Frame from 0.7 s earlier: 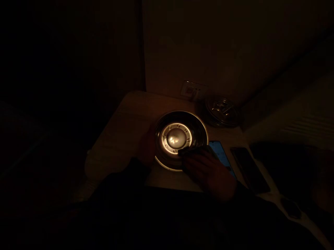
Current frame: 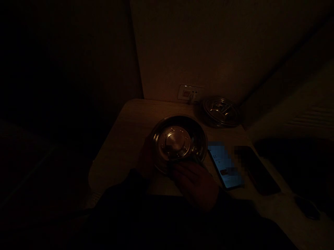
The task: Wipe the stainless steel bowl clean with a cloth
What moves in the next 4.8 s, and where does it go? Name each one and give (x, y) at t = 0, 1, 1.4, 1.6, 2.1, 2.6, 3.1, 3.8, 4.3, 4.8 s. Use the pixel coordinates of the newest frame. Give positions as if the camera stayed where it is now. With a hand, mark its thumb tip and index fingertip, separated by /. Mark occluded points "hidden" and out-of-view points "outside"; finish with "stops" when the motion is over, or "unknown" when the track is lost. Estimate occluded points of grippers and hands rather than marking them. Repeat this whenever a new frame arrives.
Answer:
dark cloth: (186, 166) (177, 163) (178, 163) (191, 163) (190, 163) (194, 159) (198, 158) (191, 161) stops
left hand: (148, 136)/(157, 134) (155, 137)/(155, 143) (153, 140)/(153, 144) (146, 136)/(156, 140) (147, 137)/(157, 140) (147, 135)/(158, 137) (150, 132)/(160, 132) (148, 140)/(156, 136) (149, 141)/(156, 140) (147, 139)/(157, 143)
right hand: (178, 178)/(169, 171) (166, 174)/(160, 168) (164, 173)/(159, 167) (179, 177)/(171, 172) (179, 177)/(170, 173) (186, 174)/(178, 169) (191, 176)/(183, 170) (179, 173)/(170, 168) (174, 174)/(167, 169) (173, 176)/(165, 169)

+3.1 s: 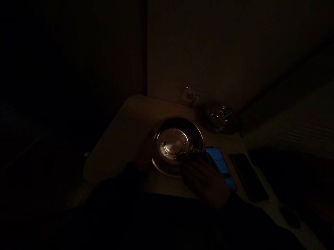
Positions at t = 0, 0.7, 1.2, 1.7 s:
dark cloth: (198, 160) (191, 162) stops
left hand: (154, 129)/(162, 131) (150, 137)/(158, 134) (151, 138)/(158, 138) (149, 136)/(158, 141)
right hand: (189, 177)/(182, 171) (178, 173)/(170, 167) (173, 174)/(166, 168) (172, 175)/(164, 168)

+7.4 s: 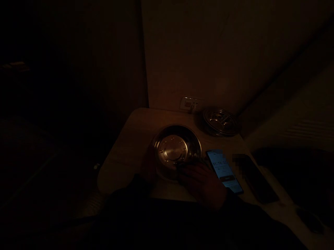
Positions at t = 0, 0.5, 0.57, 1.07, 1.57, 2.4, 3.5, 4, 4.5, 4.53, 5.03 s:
dark cloth: (195, 168) (182, 169) (189, 171) (192, 169) (179, 168) (180, 167) (202, 169) (189, 169) (204, 163) (203, 164) (194, 169)
left hand: (155, 143)/(161, 142) (159, 148)/(158, 140) (158, 147)/(158, 140) (157, 148)/(159, 142) (153, 150)/(154, 144) unknown
right hand: (185, 182)/(177, 176) (168, 180)/(161, 172) (176, 183)/(168, 176) (179, 183)/(171, 177) (163, 180)/(157, 170) (160, 176)/(155, 170) (187, 185)/(178, 180) (176, 179)/(168, 174) (192, 179)/(182, 172) (191, 180)/(181, 173) (180, 181)/(171, 174)

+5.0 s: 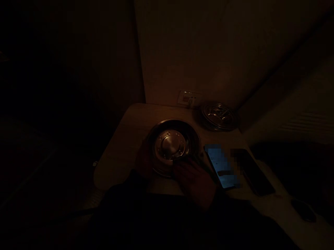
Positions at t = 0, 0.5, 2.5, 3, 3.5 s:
dark cloth: (192, 164) (179, 166) (197, 162) (192, 164) (185, 166)
right hand: (177, 176)/(169, 170) (162, 174)/(156, 166) (180, 176)/(172, 170) (176, 178)/(168, 172) (167, 177)/(160, 170)

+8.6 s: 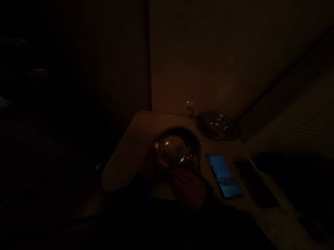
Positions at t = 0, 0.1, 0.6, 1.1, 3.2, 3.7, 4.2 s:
dark cloth: (191, 174) (201, 166) (190, 171) (178, 168) (174, 161) (175, 167) (166, 159)
right hand: (175, 183)/(166, 176) (186, 181)/(176, 176) (174, 179)/(166, 174) (163, 175)/(156, 167) (174, 177)/(165, 165) (190, 157)/(187, 139) (172, 168)/(168, 153)

